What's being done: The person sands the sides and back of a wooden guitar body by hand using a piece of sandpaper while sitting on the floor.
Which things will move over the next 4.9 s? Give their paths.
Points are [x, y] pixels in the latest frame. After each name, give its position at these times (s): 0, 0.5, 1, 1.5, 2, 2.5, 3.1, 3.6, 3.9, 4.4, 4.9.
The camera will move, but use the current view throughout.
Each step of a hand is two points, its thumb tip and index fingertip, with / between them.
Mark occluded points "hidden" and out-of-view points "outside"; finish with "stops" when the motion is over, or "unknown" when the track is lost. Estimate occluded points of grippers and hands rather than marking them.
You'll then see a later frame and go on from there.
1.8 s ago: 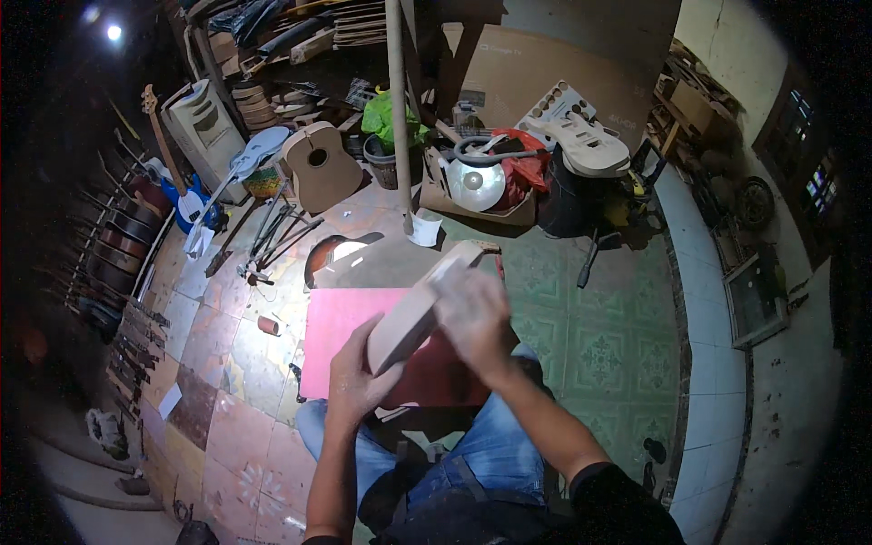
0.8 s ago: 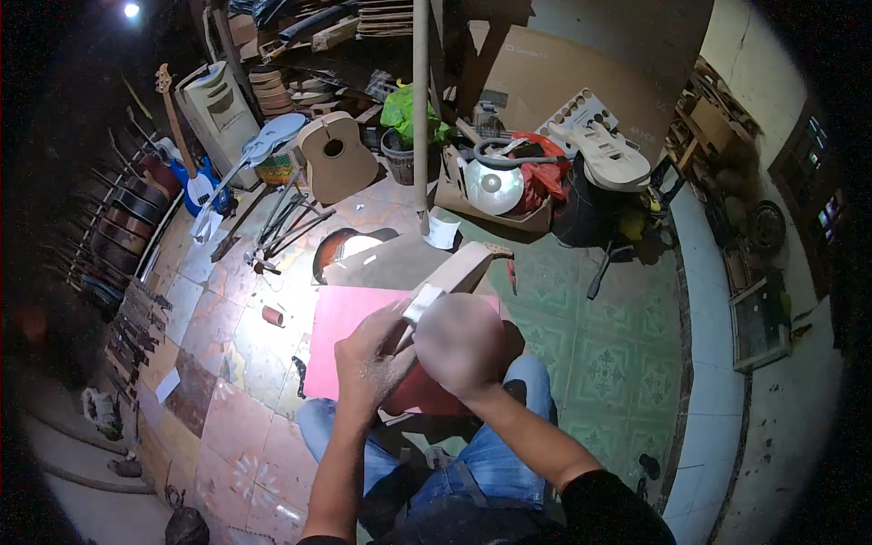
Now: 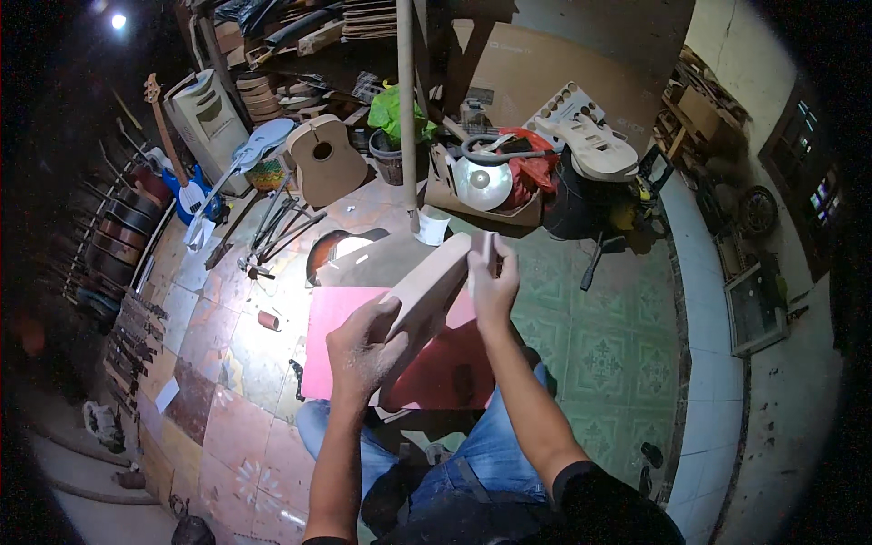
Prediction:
unfinished wooden electric guitar body: [424, 302] [409, 308] [413, 310] [418, 312] [417, 296] [402, 311] [383, 321] [385, 325] [389, 340] [388, 368] [397, 371]
white sanding block with sandpaper: [486, 252] [443, 263] [458, 266] [464, 258] [400, 292] [476, 285] [456, 249] [386, 343] [408, 318] [425, 338] [441, 328]
left hand: [395, 335]/[386, 304] [388, 338]/[376, 311] [389, 344]/[379, 315] [399, 344]/[387, 314] [380, 334]/[367, 310] [376, 327]/[350, 288] [341, 390]/[313, 354] [384, 380]/[351, 317] [397, 387]/[366, 323] [390, 416]/[359, 357] [391, 431]/[362, 373]
right hand: [459, 266]/[477, 247] [448, 278]/[465, 254] [452, 287]/[453, 260] [466, 276]/[466, 255] [415, 295]/[423, 274] [477, 258]/[458, 256] [463, 260]/[459, 236] [395, 362]/[394, 329] [428, 333]/[431, 300] [431, 347]/[436, 310] [434, 358]/[431, 322]

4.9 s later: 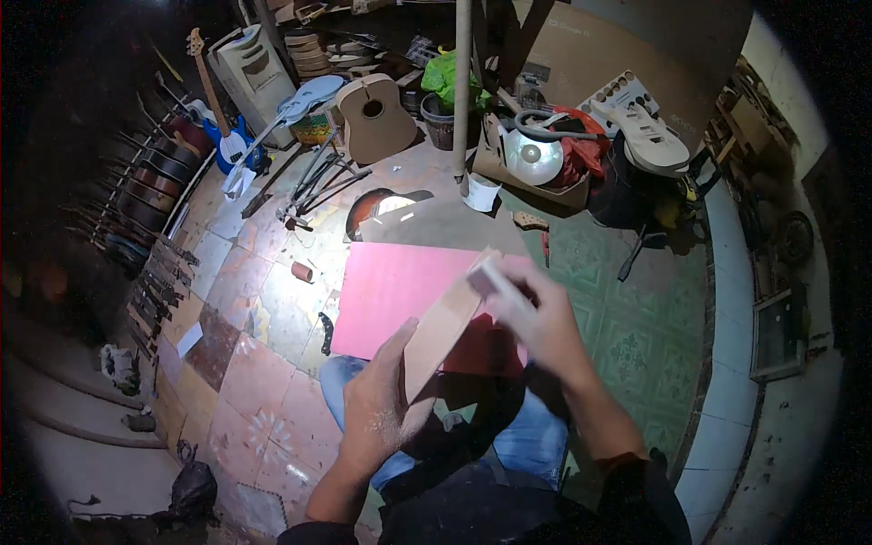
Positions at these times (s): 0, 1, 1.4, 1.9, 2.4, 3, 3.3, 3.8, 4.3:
unfinished wooden electric guitar body: [444, 327] [445, 341] [457, 331] [458, 332] [444, 336] [427, 345] [422, 347] [441, 343] [441, 355]
white sanding block with sandpaper: [496, 287] [483, 329] [502, 296] [489, 338] [488, 293] [471, 291] [473, 291] [491, 304] [480, 333]
left hand: [427, 390]/[408, 325] [433, 407]/[410, 345] [432, 406]/[412, 350] [435, 412]/[413, 354] [414, 423]/[391, 362] [400, 435]/[380, 375] [401, 434]/[371, 369] [417, 422]/[390, 362] [414, 430]/[398, 371]
right hand: [485, 317]/[486, 281] [485, 340]/[498, 299] [490, 313]/[496, 285] [489, 343]/[503, 307] [485, 305]/[494, 279] [481, 299]/[486, 275] [480, 296]/[487, 274] [485, 316]/[487, 294] [485, 349]/[482, 318]

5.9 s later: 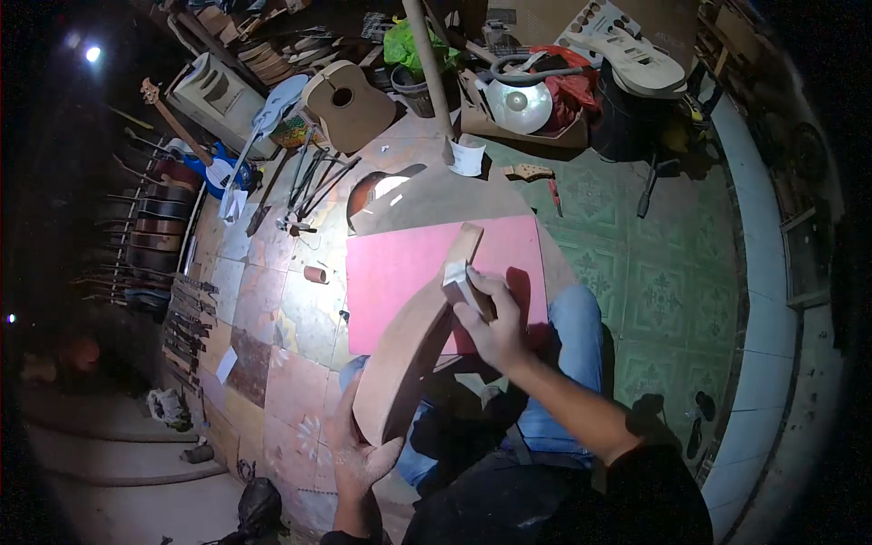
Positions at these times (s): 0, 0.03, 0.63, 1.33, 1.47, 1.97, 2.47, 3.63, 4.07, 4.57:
unfinished wooden electric guitar body: [410, 347] [410, 346] [411, 343] [412, 340] [404, 340] [410, 338] [399, 344] [395, 338] stops
white sanding block with sandpaper: [463, 289] [464, 280] [460, 272] [496, 231] [486, 234] [498, 231] [478, 248] [476, 232] [490, 236] [484, 242]
left hand: [396, 433]/[356, 374] [393, 433]/[354, 373] [411, 441]/[353, 377] [385, 431]/[345, 383] [382, 429]/[337, 382] [374, 440]/[336, 383] [376, 433]/[337, 378] [368, 434]/[330, 373] [371, 425]/[337, 372] [368, 421]/[331, 357]
right hand: [455, 311]/[468, 273] [458, 298]/[467, 262] [473, 274]/[473, 251] [488, 241]/[494, 225] [486, 238]/[486, 226] [485, 244]/[493, 225] [481, 263]/[483, 238] [469, 249]/[477, 233] [488, 255]/[483, 234] [471, 257]/[485, 241]

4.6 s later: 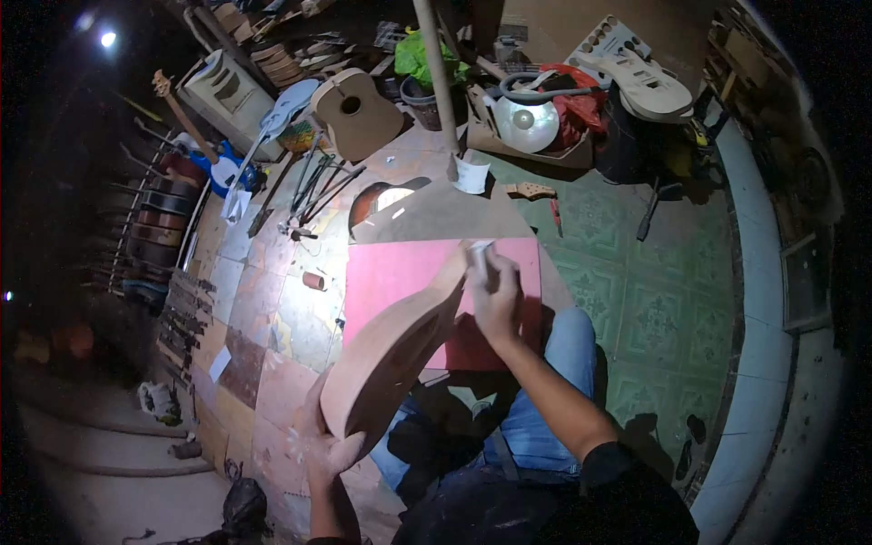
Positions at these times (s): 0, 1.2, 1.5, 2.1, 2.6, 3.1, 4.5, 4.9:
unfinished wooden electric guitar body: [395, 352] [378, 346] [377, 345] [365, 342] [407, 307] [443, 282] [394, 332] [414, 337]
white sanding block with sandpaper: [481, 263] [421, 292] [461, 250] [503, 296] [503, 296] hidden [494, 339] [445, 407]
left hand: [359, 432]/[326, 368] [376, 395]/[336, 334] [347, 407]/[312, 347] [291, 388]/[275, 361] [340, 369]/[327, 353] [425, 365]/[402, 337] [342, 389]/[342, 385] [430, 409]/[397, 379]
right hand: [467, 277]/[482, 262] [412, 323]/[424, 281] [454, 253]/[466, 235] [442, 259]/[437, 261] [433, 208]/[448, 215] [384, 296]/[398, 269] [480, 322]/[495, 303] [446, 425]/[440, 377]

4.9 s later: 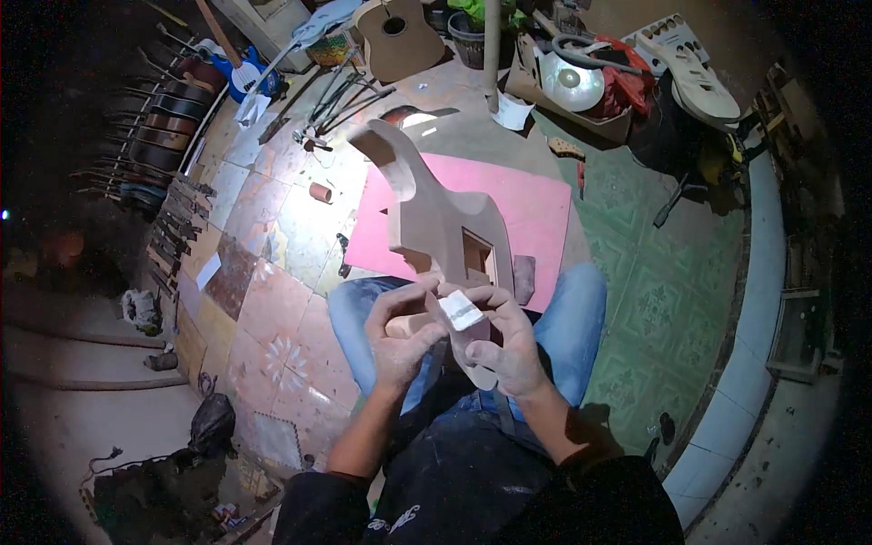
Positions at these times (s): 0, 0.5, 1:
white sanding block with sandpaper: [467, 328] [479, 350] [507, 331]
left hand: [447, 329]/[414, 290] [462, 349]/[418, 305] [466, 339]/[424, 309]
right hand: [466, 348]/[465, 294] [481, 376]/[474, 313] [493, 354]/[496, 295]

